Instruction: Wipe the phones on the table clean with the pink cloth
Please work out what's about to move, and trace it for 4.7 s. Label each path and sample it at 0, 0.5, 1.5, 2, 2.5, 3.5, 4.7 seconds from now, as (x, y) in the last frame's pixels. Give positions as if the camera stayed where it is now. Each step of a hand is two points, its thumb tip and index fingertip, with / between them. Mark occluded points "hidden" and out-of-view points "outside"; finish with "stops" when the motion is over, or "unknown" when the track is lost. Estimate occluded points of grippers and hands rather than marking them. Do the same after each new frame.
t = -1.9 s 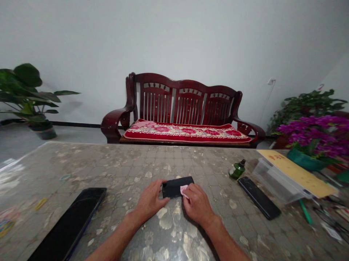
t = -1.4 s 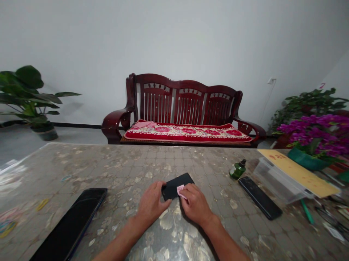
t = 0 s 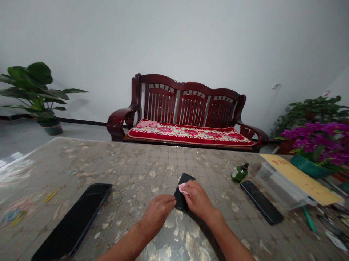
small pink cloth: (183, 188) (182, 184) (193, 178) (192, 183) stops
left hand: (173, 203)/(177, 204) (174, 203)/(177, 205) (176, 204)/(176, 206) (175, 204)/(176, 206) (164, 205)/(176, 202) (164, 199)/(170, 184) (169, 203)/(173, 204)
right hand: (185, 192)/(179, 193) (183, 187)/(178, 188) (195, 182)/(191, 183) (193, 185)/(188, 187) (192, 186)/(187, 187) (194, 185)/(189, 184) (192, 187)/(187, 187)

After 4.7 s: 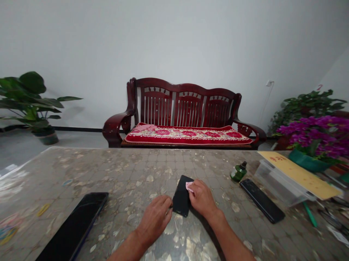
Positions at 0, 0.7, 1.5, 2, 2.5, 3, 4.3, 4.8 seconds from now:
small pink cloth: (189, 186) (188, 185) (187, 186) (189, 183) (188, 183) (187, 188) (194, 189) (196, 181)
left hand: (168, 208)/(173, 209) (165, 205)/(173, 205) (158, 207)/(171, 203) (162, 203)/(171, 197) (163, 203)/(172, 191) (166, 209)/(177, 201) (169, 193)/(182, 188) (174, 190)/(188, 181)
right hand: (191, 190)/(186, 190) (191, 189)/(186, 189) (189, 190)/(184, 191) (192, 187)/(187, 187) (190, 187)/(186, 188) (189, 189)/(185, 190) (197, 187)/(193, 188) (198, 180)/(196, 179)

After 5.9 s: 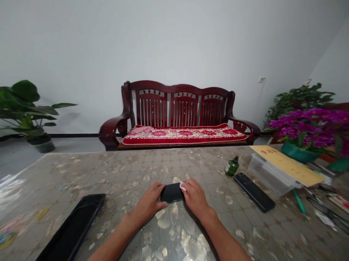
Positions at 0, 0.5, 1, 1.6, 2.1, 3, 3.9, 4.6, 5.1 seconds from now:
small pink cloth: (183, 186) (184, 186) (184, 185) (185, 185) (186, 185) (184, 186) (182, 189) (192, 190) (191, 191)
left hand: (162, 203)/(167, 190) (154, 191)/(158, 182) (148, 195)/(158, 183) (150, 195)/(155, 182) (153, 195)/(154, 199) (163, 198)/(166, 189) (165, 201)/(167, 188) stops
right hand: (184, 188)/(180, 189) (185, 188)/(181, 189) (186, 187)/(182, 187) (187, 186)/(182, 188) (187, 186)/(183, 188) (185, 187)/(181, 189) (186, 192)/(181, 194) (195, 191)/(191, 193) (194, 193)/(189, 195)

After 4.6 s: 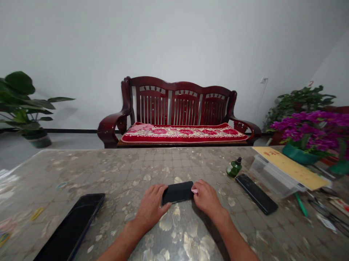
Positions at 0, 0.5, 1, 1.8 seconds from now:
small pink cloth: (195, 191) (193, 192) (190, 189) (180, 189)
right hand: (198, 192)/(193, 194) (197, 194)/(192, 196) (193, 192)/(188, 194) (183, 190)/(179, 192)

